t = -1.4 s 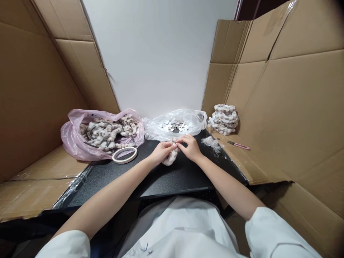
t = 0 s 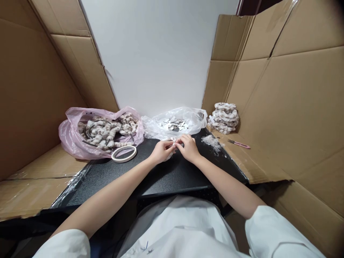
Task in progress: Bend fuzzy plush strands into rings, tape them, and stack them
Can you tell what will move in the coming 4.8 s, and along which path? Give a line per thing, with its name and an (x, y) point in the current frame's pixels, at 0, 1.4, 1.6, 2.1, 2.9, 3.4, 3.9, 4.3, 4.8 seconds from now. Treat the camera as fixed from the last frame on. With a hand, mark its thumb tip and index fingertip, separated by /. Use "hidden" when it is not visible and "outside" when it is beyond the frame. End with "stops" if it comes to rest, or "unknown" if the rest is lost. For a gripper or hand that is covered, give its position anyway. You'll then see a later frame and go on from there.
fuzzy white and brown plush ring: (173, 145) (167, 153) (167, 154) (167, 154) (157, 146) (158, 146) (167, 144) (168, 152) (168, 152)
left hand: (179, 147)/(179, 148) (176, 144)/(173, 142) (175, 146)/(172, 145) (177, 145)/(174, 146) (174, 148)/(171, 146) (176, 148)/(173, 143) stops

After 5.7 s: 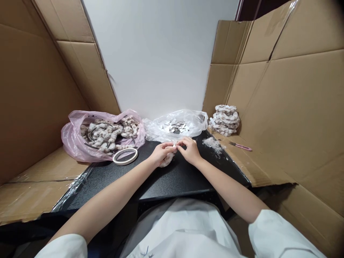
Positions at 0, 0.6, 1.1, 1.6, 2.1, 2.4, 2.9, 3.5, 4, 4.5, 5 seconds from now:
fuzzy white and brown plush ring: (169, 157) (170, 155) (169, 155) (170, 154) (173, 156) (172, 158) (169, 162) (175, 151) (177, 147) (178, 147) (179, 143)
left hand: (177, 148)/(173, 145) (178, 147)/(173, 144) (178, 146)/(173, 144) (177, 145)/(174, 142) (175, 145)/(175, 144) (178, 147)/(178, 152) (177, 152)/(170, 155) (166, 134)/(161, 144) (167, 137)/(165, 145) (173, 141)/(170, 148) (175, 144)/(171, 144)
right hand: (177, 145)/(177, 147) (180, 143)/(180, 145) (178, 145)/(179, 146) (178, 143)/(179, 143) (178, 140)/(178, 145) (177, 143)/(177, 147) (172, 150)/(174, 152) (180, 138)/(179, 145) (186, 134)/(194, 142) (188, 135)/(195, 141) (190, 134)/(193, 138)

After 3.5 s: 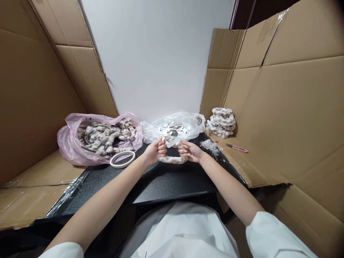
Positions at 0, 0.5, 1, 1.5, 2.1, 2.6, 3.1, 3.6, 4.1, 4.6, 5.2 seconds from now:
fuzzy white and brown plush ring: (173, 153) (174, 149) (176, 149) (177, 145) (195, 128) (217, 108) (221, 112) stops
white tape roll: (123, 159) (123, 159) (123, 159) (123, 159) (123, 159) (123, 159) (126, 159) (167, 140) (160, 142) (158, 143) (165, 153)
left hand: (164, 136)/(159, 146) (165, 140)/(163, 148) (171, 144)/(168, 150) (173, 147)/(169, 147) (167, 142)/(165, 141) (167, 142)/(166, 141) (127, 167)/(121, 162) (166, 147)/(165, 145) (165, 149)/(165, 147) (165, 150)/(163, 150) (158, 143)/(161, 153)
right hand: (178, 140)/(177, 148) (184, 136)/(191, 145) (186, 137)/(192, 143) (188, 137)/(191, 140) (196, 112)/(199, 116) (218, 113)/(220, 109) (178, 133)/(176, 133) (167, 143)/(170, 134) (166, 145)/(167, 143) (165, 146)/(165, 148) (168, 149)/(166, 150)

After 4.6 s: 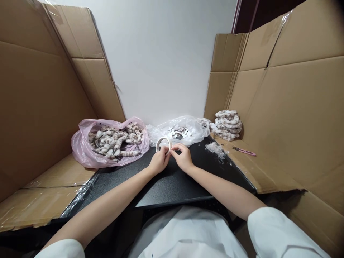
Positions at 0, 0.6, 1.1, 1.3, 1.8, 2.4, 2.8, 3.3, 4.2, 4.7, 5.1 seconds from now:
white tape roll: (163, 146) (171, 156) (171, 157) (171, 153) (169, 150) (169, 149) (169, 152) (168, 153) (168, 154) stops
small piece of white tape: hidden hidden hidden hidden hidden hidden hidden hidden hidden (175, 155) (192, 152)
left hand: (170, 153)/(169, 153) (164, 147)/(167, 156) (167, 155)/(165, 159) (166, 155)/(166, 157) (166, 155)/(165, 156) (166, 155)/(166, 154) (167, 157)/(167, 156) stops
right hand: (170, 149)/(171, 151) (174, 152)/(171, 153) (172, 157)/(173, 155) (172, 151)/(174, 150) (172, 150)/(174, 151) (172, 150)/(174, 151) (173, 151)/(174, 154) (174, 157)/(175, 158) (171, 156)/(174, 157) (176, 160)/(179, 157) (195, 154)/(194, 149)

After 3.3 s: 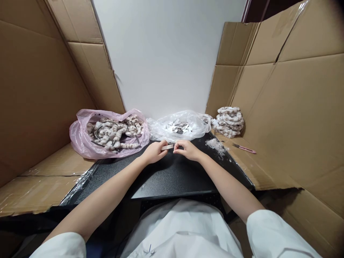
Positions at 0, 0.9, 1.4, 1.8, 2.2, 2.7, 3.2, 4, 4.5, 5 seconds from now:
small piece of white tape: hidden hidden (175, 150) (192, 147) (212, 134) (214, 137) (215, 138) hidden hidden hidden
right hand: (173, 151)/(175, 152) (171, 150)/(174, 152) (176, 154)/(179, 152) (195, 149)/(194, 145) (215, 135)/(214, 136) (214, 139)/(216, 139) (215, 137)/(217, 139) (217, 133)/(220, 138) (220, 134)/(219, 133) (219, 132)/(217, 132)

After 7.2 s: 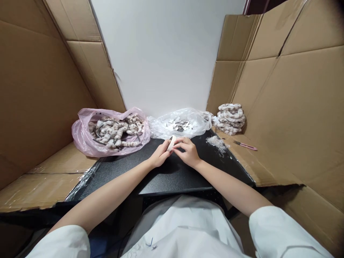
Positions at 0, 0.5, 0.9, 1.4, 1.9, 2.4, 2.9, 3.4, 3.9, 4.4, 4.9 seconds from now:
white tape roll: (171, 144) (175, 152) (176, 152) (174, 150) (174, 150) (185, 150) (186, 149) (173, 150) (170, 147) (168, 149) (168, 149)
left hand: (172, 152)/(173, 148) (170, 154)/(176, 157) (168, 155)/(174, 159) (164, 152)/(165, 157) (165, 151)/(165, 156) (176, 159)/(178, 161) (178, 160)/(181, 160) (178, 151)/(178, 149) (178, 152)/(177, 150) (177, 152)/(177, 149) (176, 154)/(175, 153)
right hand: (173, 148)/(172, 150) (180, 141)/(183, 148) (182, 143)/(184, 149) (183, 150)/(178, 152) (180, 151)/(177, 152) (190, 139)/(197, 147) (188, 136)/(194, 146) (178, 148)/(179, 146) (175, 150)/(176, 150) (175, 149)/(175, 149) (175, 151)/(174, 153)

